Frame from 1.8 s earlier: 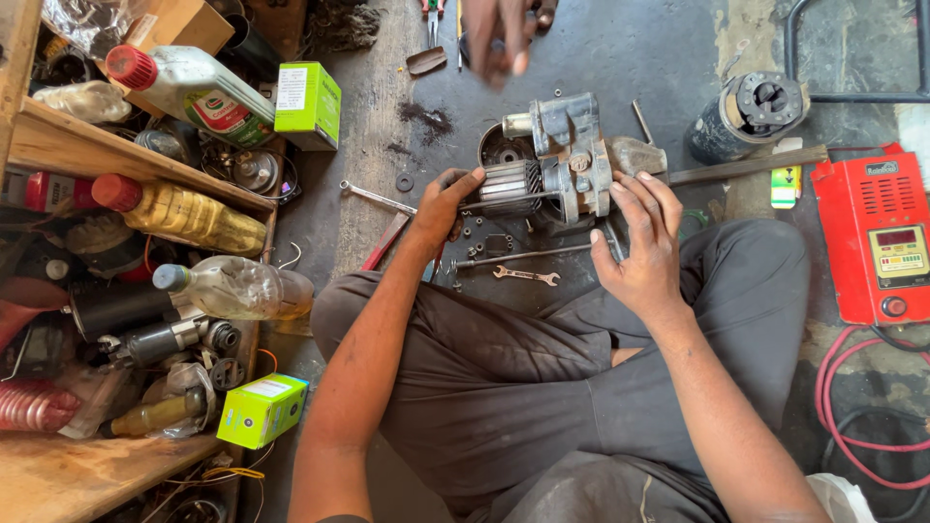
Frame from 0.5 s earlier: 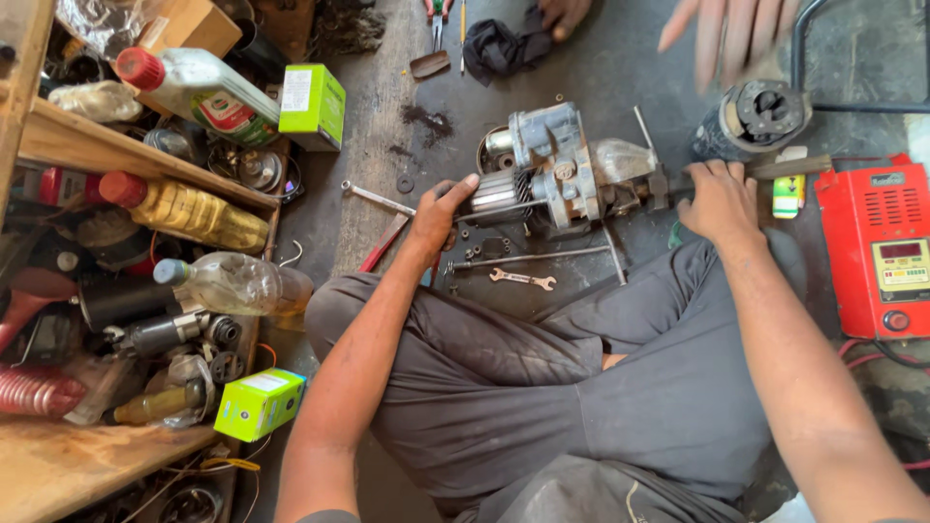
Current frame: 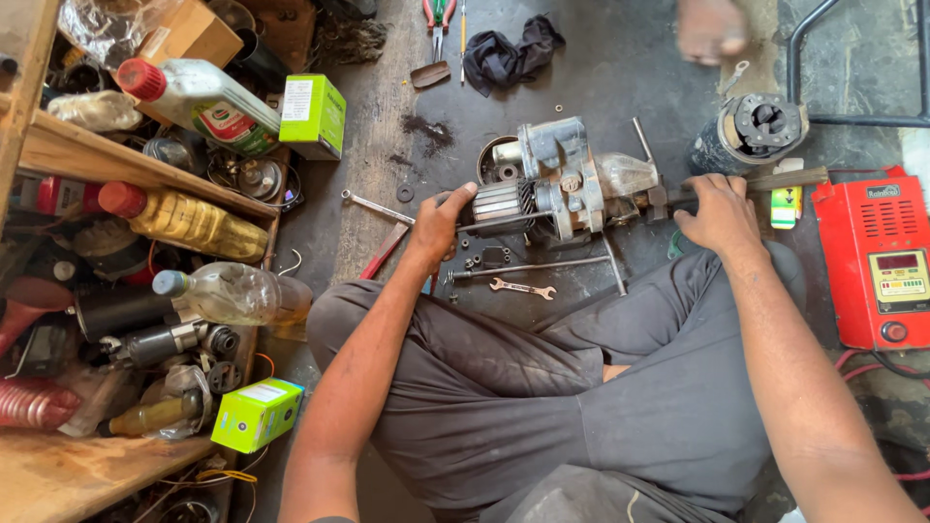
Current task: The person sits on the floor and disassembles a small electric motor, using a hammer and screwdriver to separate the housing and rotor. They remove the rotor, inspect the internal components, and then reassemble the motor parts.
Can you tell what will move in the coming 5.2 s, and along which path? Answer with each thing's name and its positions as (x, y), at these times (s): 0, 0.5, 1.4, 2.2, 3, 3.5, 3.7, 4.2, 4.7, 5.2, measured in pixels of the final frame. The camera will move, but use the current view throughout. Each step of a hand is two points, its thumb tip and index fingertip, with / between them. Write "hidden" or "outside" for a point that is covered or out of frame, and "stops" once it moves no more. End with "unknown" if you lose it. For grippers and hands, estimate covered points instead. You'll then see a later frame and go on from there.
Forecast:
hammer with worn handle: (734, 186) (730, 188) (732, 222) (729, 228) (729, 232) (786, 236) (807, 277) (721, 309) (654, 236) (678, 254)
red-handled screwdriver: hidden hidden hidden hidden hidden hidden hidden (415, 238) (443, 239) (438, 226)
left hand: (468, 185)/(475, 206) (466, 186)/(472, 210) (465, 189)/(468, 210) (465, 191)/(468, 209) (467, 192)/(469, 208) (467, 191)/(467, 207) (479, 193)/(464, 194) (488, 232)/(475, 178) (490, 241)/(475, 200) (485, 232)/(445, 204)
right hand: (679, 217)/(689, 182) (677, 219)/(688, 184) (679, 229)/(681, 199) (681, 234)/(681, 202) (672, 235)/(679, 202) (695, 211)/(714, 198) (746, 235)/(769, 229) (660, 282)/(677, 263) (609, 209)/(647, 173) (639, 191)/(646, 189)

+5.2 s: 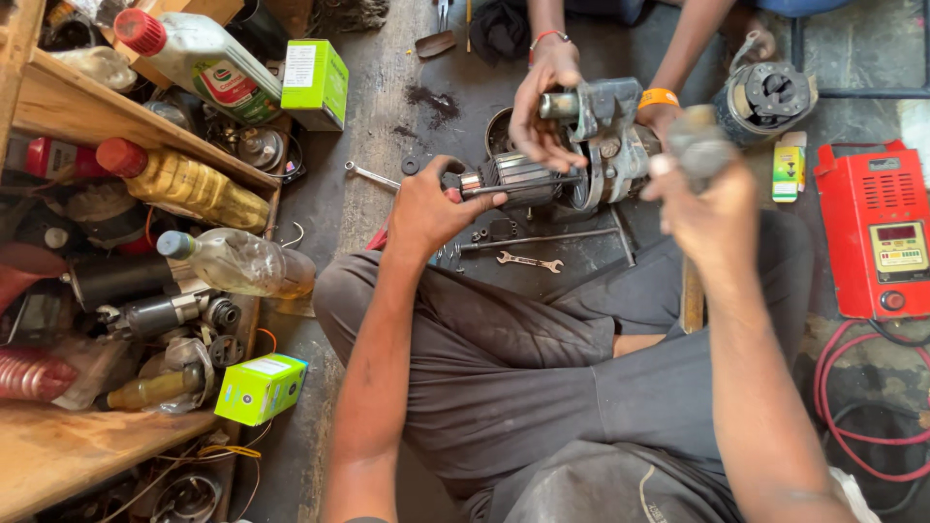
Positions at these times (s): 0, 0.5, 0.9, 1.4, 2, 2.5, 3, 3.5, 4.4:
hammer with worn handle: (697, 218) (868, 347) (882, 352) (879, 348) (848, 356) (851, 356) (881, 377) (863, 353) (831, 344)
red-handled screwdriver: (450, 195) (708, 234) (716, 208) (724, 204) (717, 206) (726, 202) (720, 201) (741, 201) (731, 187)
left hand: (499, 200)/(457, 172) (807, 315)/(825, 280) (817, 241)/(789, 215) (811, 253)/(799, 218) (793, 254)/(789, 222) (800, 240)/(798, 208) (787, 225)/(789, 202) (816, 234)/(802, 213) (815, 213)/(804, 187)
right hand: (659, 156)/(666, 155) outside/(882, 329) (923, 290)/(860, 333) (922, 291)/(865, 330) (914, 342)/(853, 326) (929, 328)/(850, 315) outside/(904, 349) outside/(886, 321) (907, 304)/(843, 308)

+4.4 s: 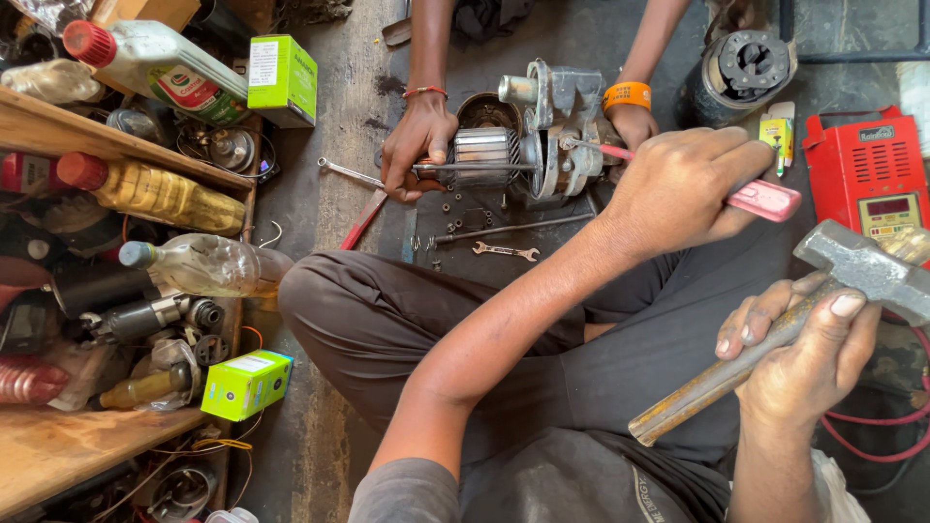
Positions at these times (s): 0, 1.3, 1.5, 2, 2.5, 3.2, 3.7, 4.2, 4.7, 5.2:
hammer with worn handle: (770, 343) (829, 360) (791, 374) (658, 362) (548, 266) stops
red-handled screwdriver: (680, 173) (688, 188) (680, 212) (638, 237) (619, 242) (587, 247) (591, 251) (587, 246) (593, 247) (583, 247)
left hand: (767, 198)/(754, 170) (770, 212)/(763, 184) (756, 259)/(755, 230) (673, 304)/(677, 274) (658, 327)/(677, 273) (522, 155)/(469, 72) (530, 154)/(497, 61) (556, 170)/(520, 55) (563, 171)/(510, 49) (567, 173)/(515, 63)
right hand: (859, 295)/(798, 298) outside/(878, 278) (842, 308)/(812, 316) (652, 271)/(644, 290) (684, 294)/(649, 284) (613, 261)/(568, 254) (600, 266)/(574, 258) (602, 252)/(565, 250) (607, 256)/(588, 241) (594, 263)/(586, 234)

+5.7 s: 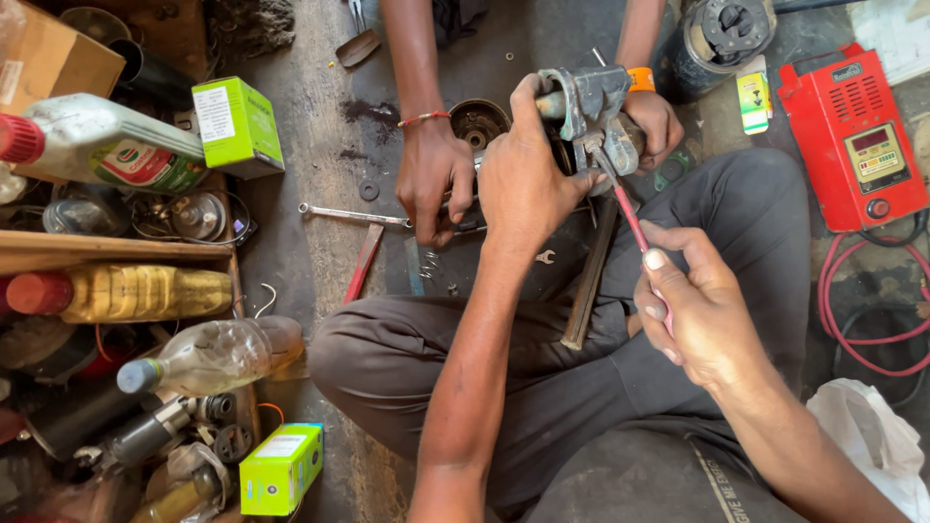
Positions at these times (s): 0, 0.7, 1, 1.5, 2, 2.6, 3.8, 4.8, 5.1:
red-handled screwdriver: (639, 238) (646, 226) (656, 241) (657, 245) (659, 243) (658, 242) (657, 231) stops
left hand: (600, 177)/(529, 75) (597, 171)/(523, 69) (610, 196)/(589, 198) (614, 159)/(639, 178) (588, 26)/(571, 26) (581, 47)/(575, 53) (574, 51)/(568, 53) (609, 166)/(574, 170) (634, 174)/(650, 206)
right hand: (652, 259)/(640, 237) (651, 257)/(649, 225) (680, 264)/(662, 235) (708, 257)/(643, 250) (687, 251)/(647, 258) (660, 271)/(664, 245) (665, 258)/(649, 236) (685, 266)/(678, 233) (671, 273)/(669, 249)

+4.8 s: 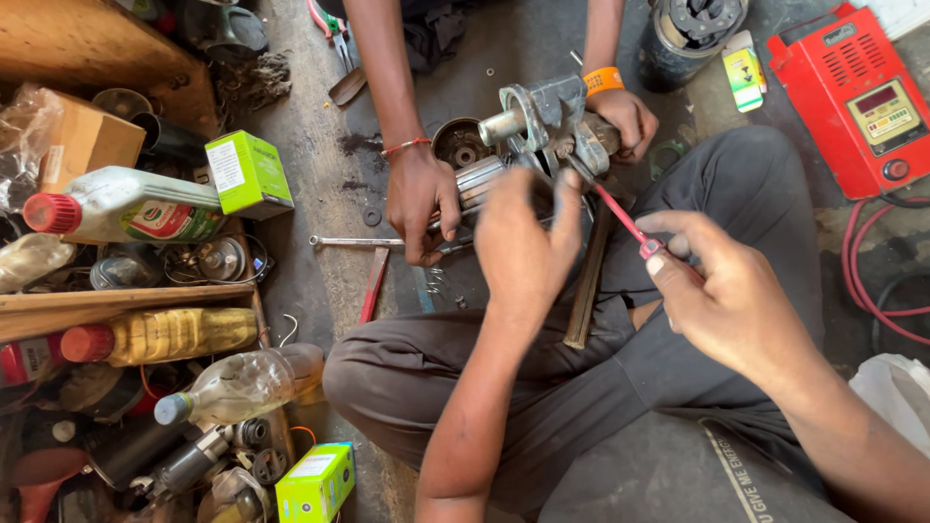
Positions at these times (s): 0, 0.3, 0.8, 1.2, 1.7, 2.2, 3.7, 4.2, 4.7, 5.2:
red-handled screwdriver: (636, 232) (633, 232) (640, 243) (634, 246) (629, 248) (635, 247) (637, 231) (635, 231) (629, 228) (627, 212)
left hand: (570, 178)/(542, 185) (603, 180)/(626, 209) (593, 180)/(627, 202) (600, 185)/(624, 212) (591, 179)/(624, 207) (609, 175)/(634, 204) (525, 92)/(504, 81) (522, 92)/(499, 74) (510, 98)/(483, 73) (512, 99)/(485, 75)
right hand: (655, 266)/(647, 234) (641, 274)/(635, 251) (684, 259)/(637, 250) (675, 260)/(667, 291) (643, 273)/(648, 245) (672, 264)/(634, 293) (653, 246)/(622, 243) (648, 261)/(646, 224) (630, 257)/(629, 214) (639, 254)/(630, 213)

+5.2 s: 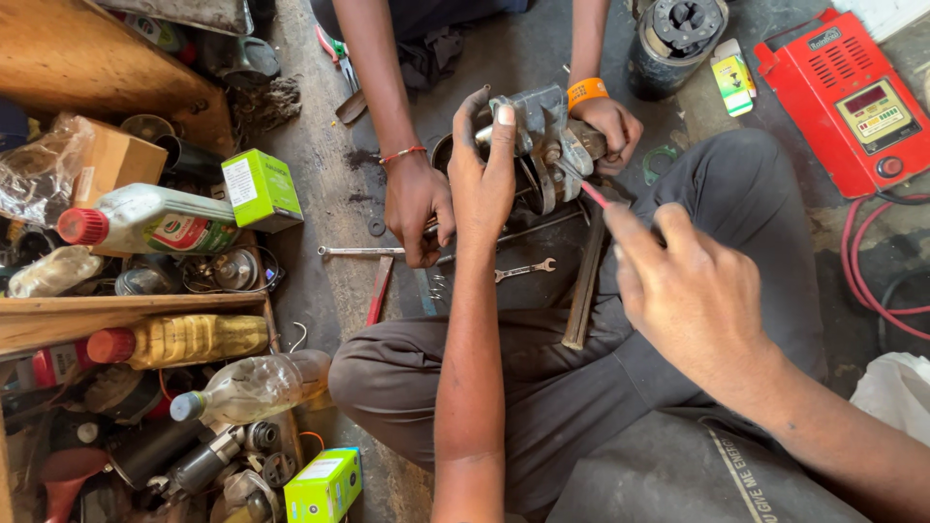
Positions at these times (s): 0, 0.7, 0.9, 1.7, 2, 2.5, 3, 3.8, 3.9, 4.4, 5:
red-handled screwdriver: (618, 216) (637, 226) (624, 238) (622, 242) (618, 246) (626, 251) (625, 251) (628, 245) stops
left hand: (508, 114)/(485, 92) (592, 191)/(591, 206) (575, 178)/(604, 193) (568, 176)/(603, 189) (571, 181)/(576, 208) (588, 195)/(584, 207) (584, 189)/(584, 203) (566, 169)/(554, 171) (538, 158)/(508, 136) (548, 143)/(510, 94) (545, 145)/(506, 86)
right hand: (630, 257)/(620, 217) (656, 243)/(649, 235) (653, 252)/(644, 241) (656, 278)/(620, 285) (645, 285)/(611, 287) (651, 297)/(622, 292) (651, 295)/(620, 290) (649, 284)/(622, 279) (651, 279)/(626, 275) (648, 283)/(647, 237) (640, 274)/(637, 240)

